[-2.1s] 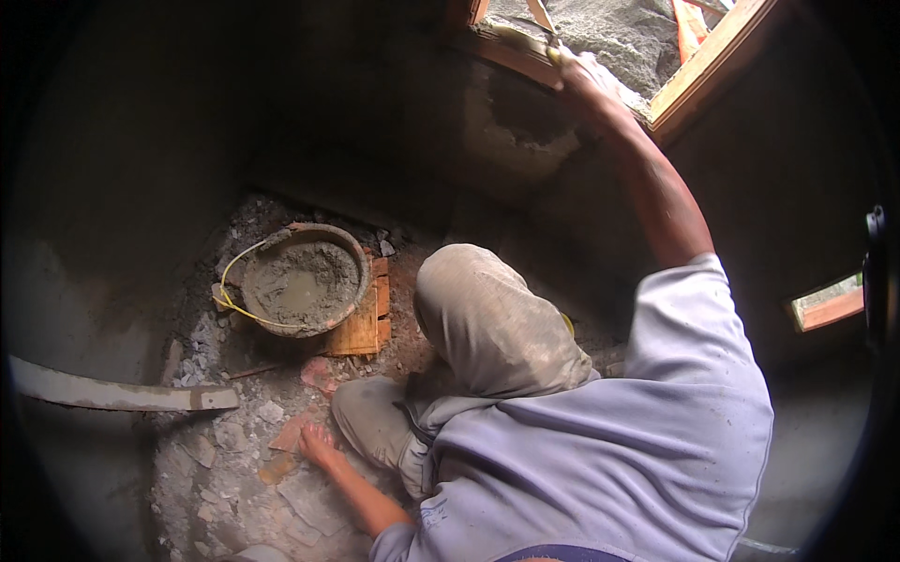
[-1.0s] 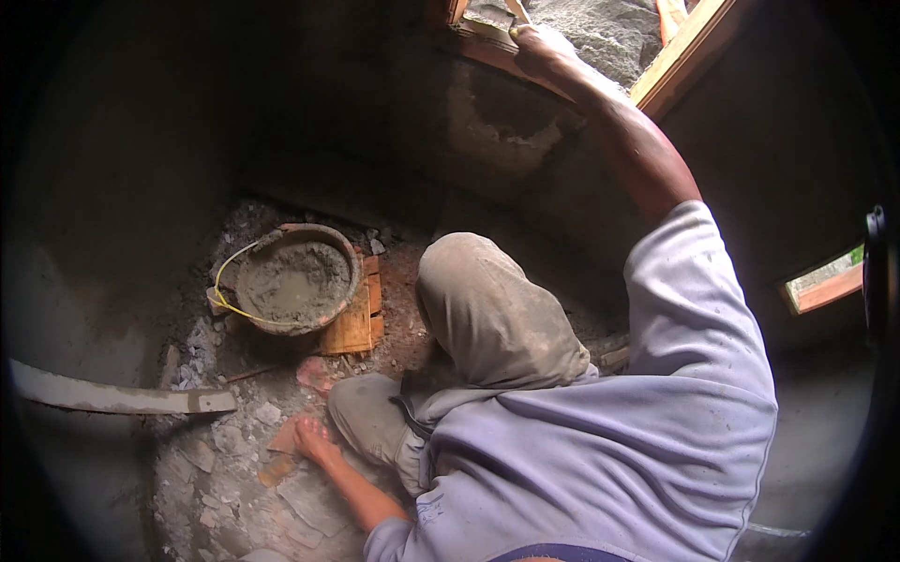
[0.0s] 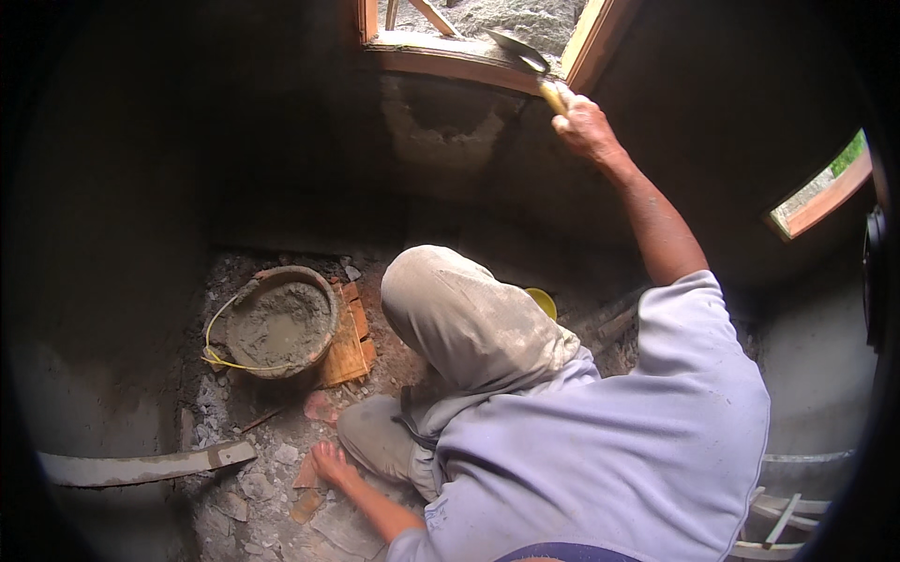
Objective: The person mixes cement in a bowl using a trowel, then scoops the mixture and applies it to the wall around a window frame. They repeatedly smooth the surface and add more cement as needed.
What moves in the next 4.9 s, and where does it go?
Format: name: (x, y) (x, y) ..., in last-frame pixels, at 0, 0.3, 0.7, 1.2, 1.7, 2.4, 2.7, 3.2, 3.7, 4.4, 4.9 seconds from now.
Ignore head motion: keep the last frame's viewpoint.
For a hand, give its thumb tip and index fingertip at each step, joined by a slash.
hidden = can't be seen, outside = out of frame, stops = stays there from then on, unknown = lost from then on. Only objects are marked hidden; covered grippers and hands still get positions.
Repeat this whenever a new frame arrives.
metal trowel with wooden handle: (534, 65) (543, 70) (547, 64) (552, 60) (575, 13) (580, 24) (544, 72) (548, 53) (368, 194) (304, 290) (329, 323)
left hand: (311, 446)/(316, 444) (304, 432)/(308, 431) (303, 446)/(308, 445) (305, 448)/(311, 446) (305, 445)/(309, 444) (308, 451)/(314, 448) (309, 457)/(315, 453) (310, 457)/(314, 454) (302, 434)/(293, 442) (265, 370)/(276, 377) (263, 377)/(276, 387)
right hand: (558, 119)/(553, 81) (556, 117)/(551, 86) (554, 111)/(548, 82) (551, 106)/(550, 84) (556, 32)/(576, 17) (527, 42)/(540, 40) (514, 90)/(522, 79) (538, 93)/(540, 85) (414, 228)/(410, 211) (321, 282)/(326, 278) (347, 327)/(333, 331)

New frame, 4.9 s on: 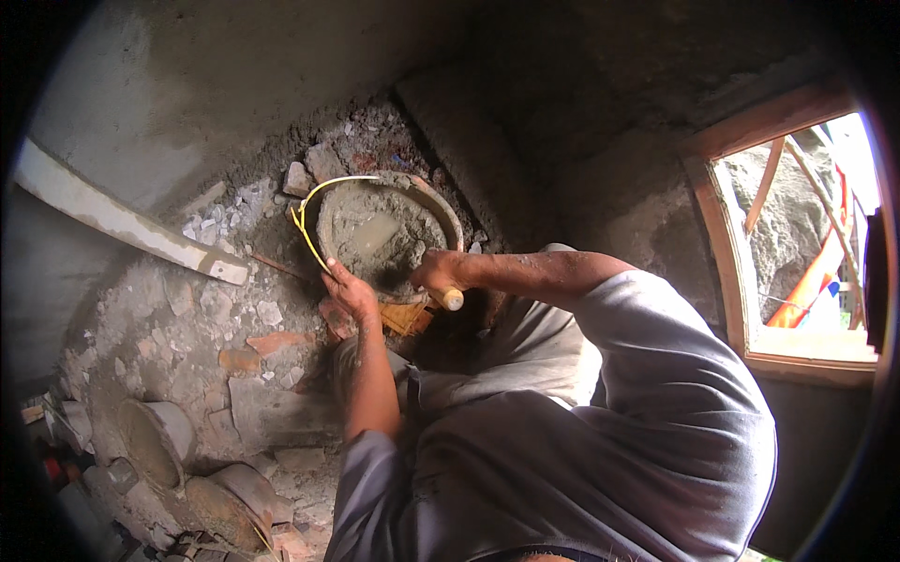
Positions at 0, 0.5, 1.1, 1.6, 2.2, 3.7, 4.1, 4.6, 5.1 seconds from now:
metal trowel with wooden handle: (429, 278) (396, 207) (392, 247) (387, 181) (411, 204) (406, 278) (400, 272) (402, 218) (419, 208)
left hand: (330, 257)/(327, 265) (320, 259)/(317, 265) (318, 275)/(318, 282) (328, 265)/(343, 270) (331, 256)/(341, 257) (334, 256)/(345, 254) stops
right hand: (439, 299)/(425, 286) (426, 232)/(419, 228) (418, 271)/(409, 265) (419, 184)/(414, 180) (443, 224)/(436, 214) (417, 279)/(415, 284) (390, 255)/(396, 265) (432, 200)/(410, 214) (453, 236)/(452, 225)

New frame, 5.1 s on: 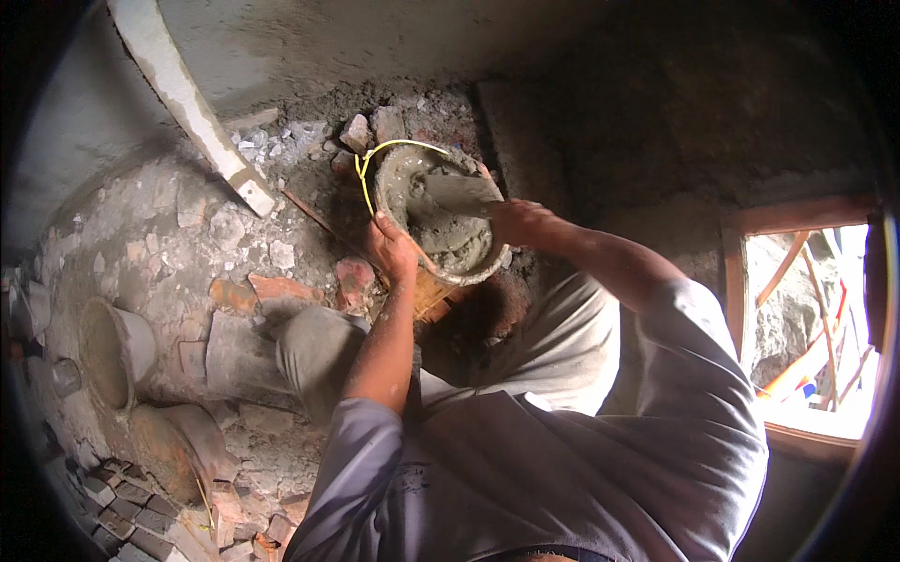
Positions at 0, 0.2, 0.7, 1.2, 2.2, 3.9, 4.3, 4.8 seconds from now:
metal trowel with wooden handle: (475, 200) (443, 248) (447, 223) (447, 190) (460, 239) (455, 245) (470, 232) (476, 246)
right hand: (500, 237)/(500, 226) (476, 264)/(471, 255) (489, 239)/(485, 235) (480, 213)/(478, 207) (496, 254)/(495, 245) (457, 239)/(463, 247) (505, 216)/(488, 232) (490, 261)/(488, 265)

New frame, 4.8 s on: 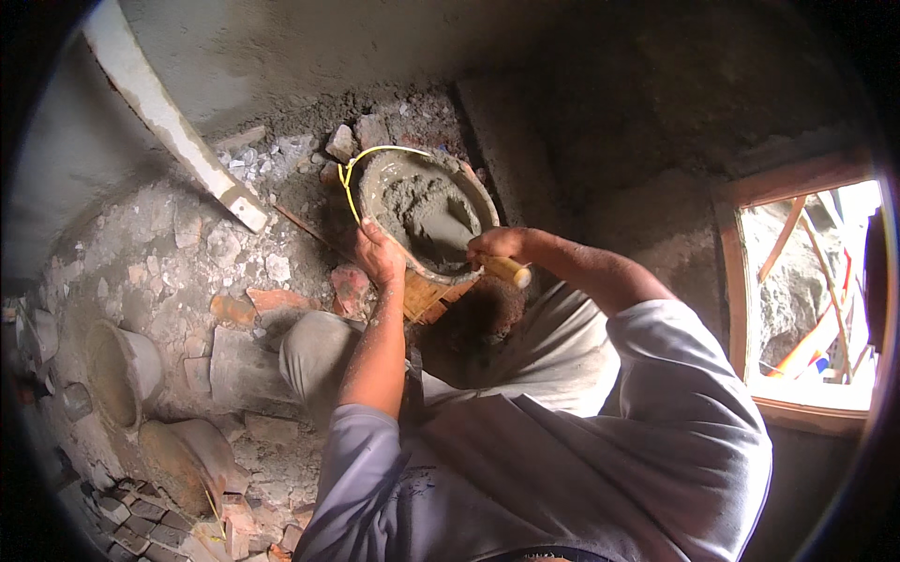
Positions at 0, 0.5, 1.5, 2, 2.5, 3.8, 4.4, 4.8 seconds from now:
metal trowel with wooden handle: (460, 244) (451, 252) (478, 228) (453, 258) (459, 233) (490, 192) (542, 204) (470, 208)
left hand: (365, 220)/(373, 224) (362, 220)/(368, 223) (364, 219)/(371, 223) (363, 220)/(370, 222) (364, 220)/(371, 223) (354, 222)/(352, 220) stops
right hand: (475, 258)/(474, 262) (459, 259)/(461, 259) (505, 256)/(502, 249) (467, 269)/(477, 277) (483, 252)/(481, 246) (508, 244)/(512, 232) (556, 231)/(561, 226) (491, 228)/(486, 218)

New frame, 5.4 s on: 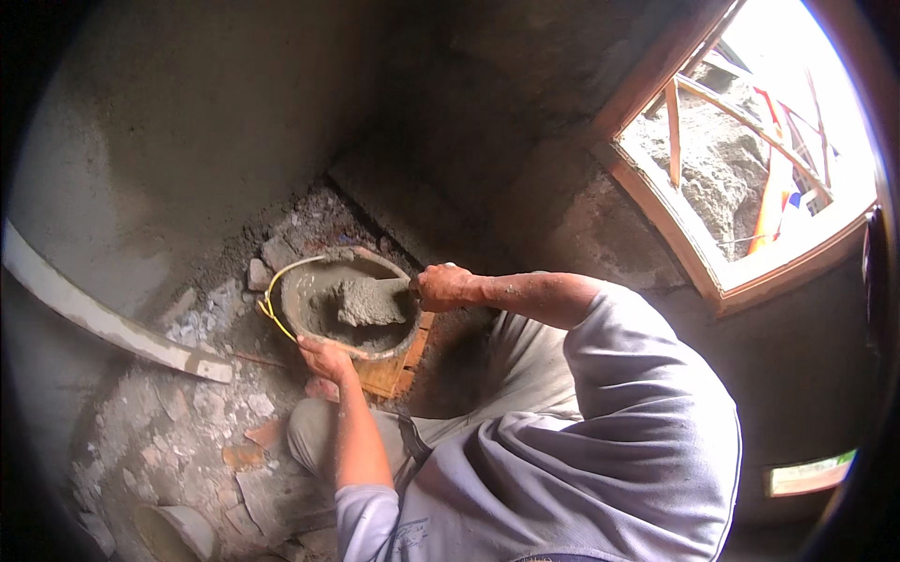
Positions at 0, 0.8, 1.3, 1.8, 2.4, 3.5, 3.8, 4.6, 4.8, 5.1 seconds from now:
metal trowel with wooden handle: (395, 296) (422, 232) (367, 314) (381, 299) (390, 319) (489, 194) (366, 274) (380, 300) (398, 309) (496, 220)
right hand: (425, 306)/(423, 293) (446, 245)/(447, 235) (384, 310)/(383, 305) (412, 291)/(411, 285) (413, 325)/(412, 316) (524, 213)/(520, 205) (396, 293)/(392, 287) (400, 316)/(403, 300) (428, 321)/(429, 309) (523, 233)/(518, 234)

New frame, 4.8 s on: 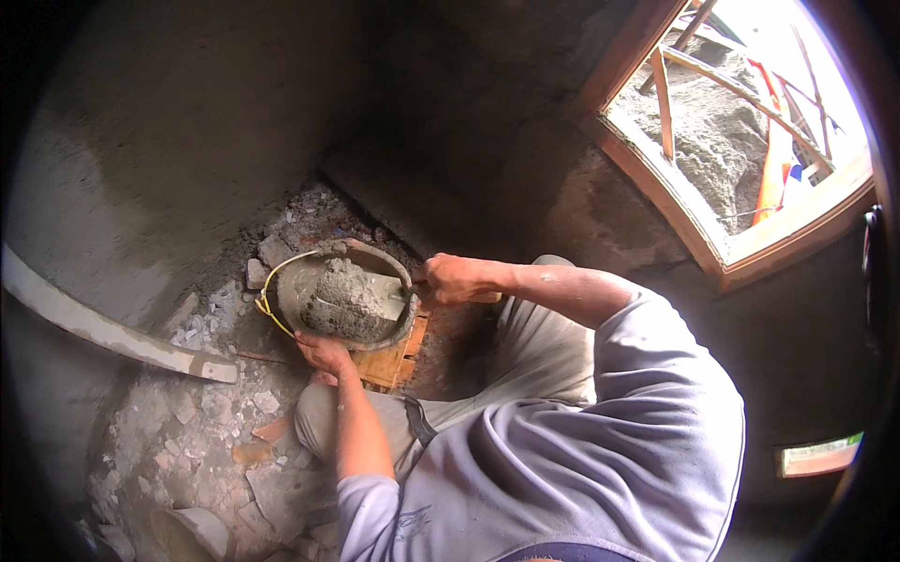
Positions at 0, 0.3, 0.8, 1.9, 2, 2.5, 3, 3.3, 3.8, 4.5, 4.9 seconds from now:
metal trowel with wooden handle: (394, 295) (488, 199) (485, 175) (413, 195) (400, 219) (413, 217) (397, 266) (400, 271) (401, 295) (427, 327) (402, 332)
cement bucket with yellow handle: (345, 295) (346, 294) (346, 293) (345, 295) (342, 297) (333, 299) (349, 297) (350, 300) (373, 288) stops
left hand: (294, 333)/(296, 331) (297, 331)/(303, 328) (297, 328)/(302, 327) (295, 332)/(299, 331) (292, 334)/(297, 333) (294, 329)/(293, 334) (295, 316)/(299, 333) (293, 305)/(292, 318) (337, 306)/(335, 310) stops
right hand: (424, 306)/(425, 294) (516, 211)/(511, 212) (512, 184)/(511, 179) (470, 196)/(467, 183) (457, 219)/(449, 212) (446, 233)/(448, 222) (421, 285)/(423, 274) (424, 288)/(429, 274) (418, 292)/(422, 288) (440, 341)/(436, 334) (399, 331)/(404, 337)

